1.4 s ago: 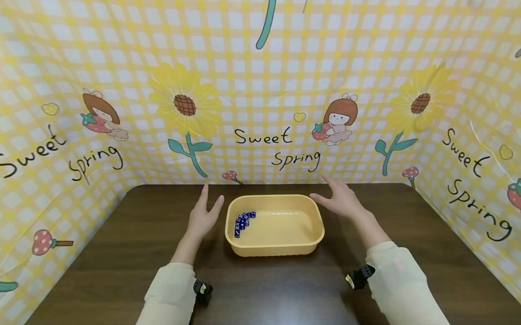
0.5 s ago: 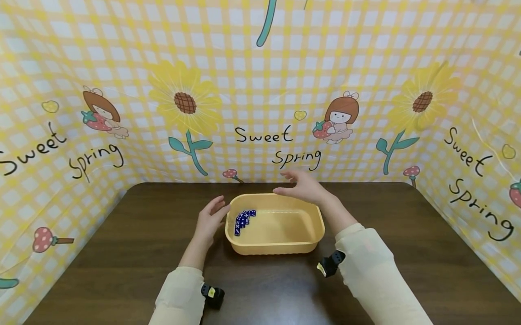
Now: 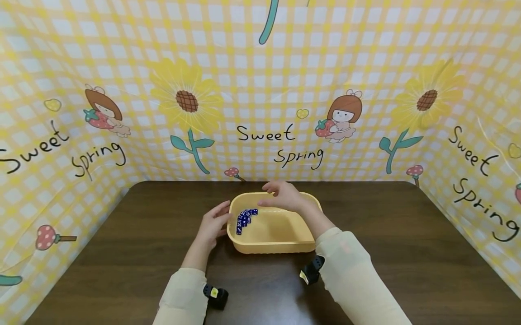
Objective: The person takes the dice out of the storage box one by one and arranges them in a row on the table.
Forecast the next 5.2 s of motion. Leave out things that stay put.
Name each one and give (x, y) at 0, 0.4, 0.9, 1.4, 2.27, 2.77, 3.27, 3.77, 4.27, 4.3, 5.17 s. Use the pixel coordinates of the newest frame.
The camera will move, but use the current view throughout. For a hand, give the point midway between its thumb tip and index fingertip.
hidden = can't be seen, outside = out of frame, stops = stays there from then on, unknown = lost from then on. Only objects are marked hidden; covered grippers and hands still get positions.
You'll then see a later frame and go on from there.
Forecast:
blue die with white pips: (248, 220) (248, 220) (248, 220) (248, 220) (248, 220) (249, 219) (249, 219) (249, 219) (254, 212) (254, 211) (262, 192)
right hand: (252, 195) (246, 205) (245, 212) (244, 215) (243, 217) (243, 219) (242, 220) (242, 219) (246, 212) (246, 212) (254, 193)

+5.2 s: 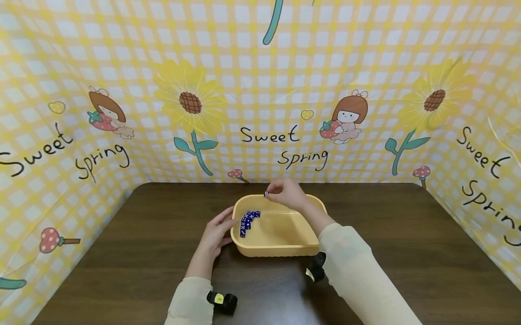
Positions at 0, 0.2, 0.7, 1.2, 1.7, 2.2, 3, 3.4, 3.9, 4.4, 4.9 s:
blue die with white pips: (266, 194) (274, 188) (292, 180) (318, 181) (336, 189) (342, 205) (345, 224) (345, 228) stops
right hand: (258, 195) (265, 189) (284, 182) (309, 183) (326, 190) (332, 206) (335, 223) (335, 226) (335, 229) (335, 229) (338, 222)

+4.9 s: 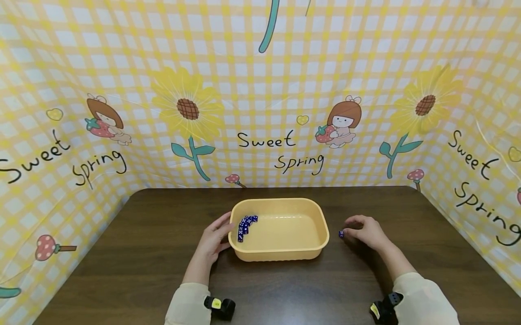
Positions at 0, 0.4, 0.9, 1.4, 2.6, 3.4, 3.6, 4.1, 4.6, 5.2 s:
right hand: (334, 225) (335, 214) (326, 192) (311, 176) (243, 208) (237, 230) (236, 232) (236, 234) (234, 237) (234, 239)

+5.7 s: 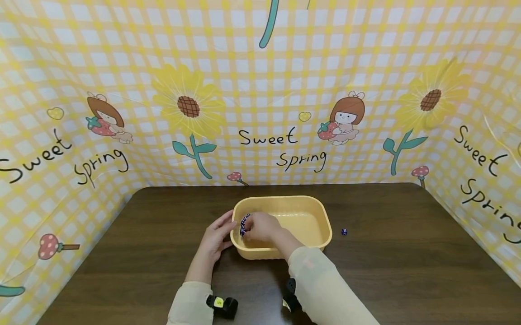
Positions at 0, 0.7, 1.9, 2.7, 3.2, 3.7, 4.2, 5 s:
blue die with white pips: (243, 233) (256, 216) (304, 188) (341, 199) (355, 212) (355, 221) (353, 227) (350, 232)
right hand: (237, 233) (248, 217) (295, 190) (332, 199) (346, 212) (346, 221) (344, 226) (341, 229)

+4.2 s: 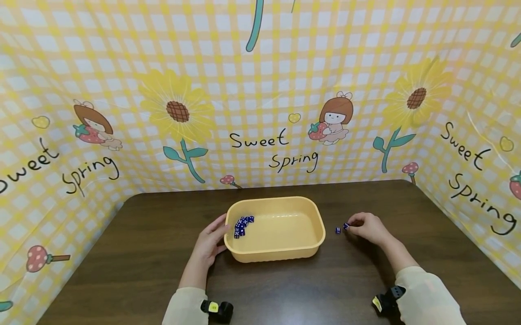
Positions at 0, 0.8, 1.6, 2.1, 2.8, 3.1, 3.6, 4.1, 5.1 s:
right hand: (337, 225) (335, 228) (334, 228) (335, 213) (321, 188) (306, 181) (275, 186) (251, 202) (239, 223)

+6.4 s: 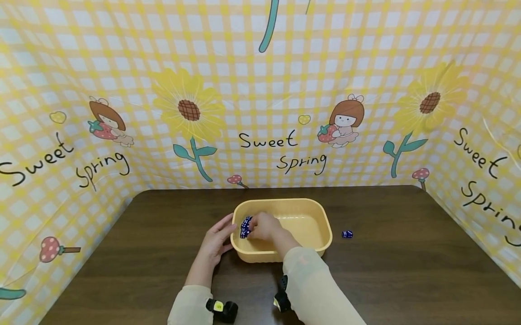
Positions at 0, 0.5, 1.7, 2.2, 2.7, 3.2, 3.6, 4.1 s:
blue die with white pips: (248, 232) (249, 231) (261, 209) (276, 193) (293, 186) (317, 185) (332, 192) (350, 210)
right hand: (241, 234) (242, 233) (253, 209) (267, 195) (283, 186) (307, 186) (322, 193) (340, 209)

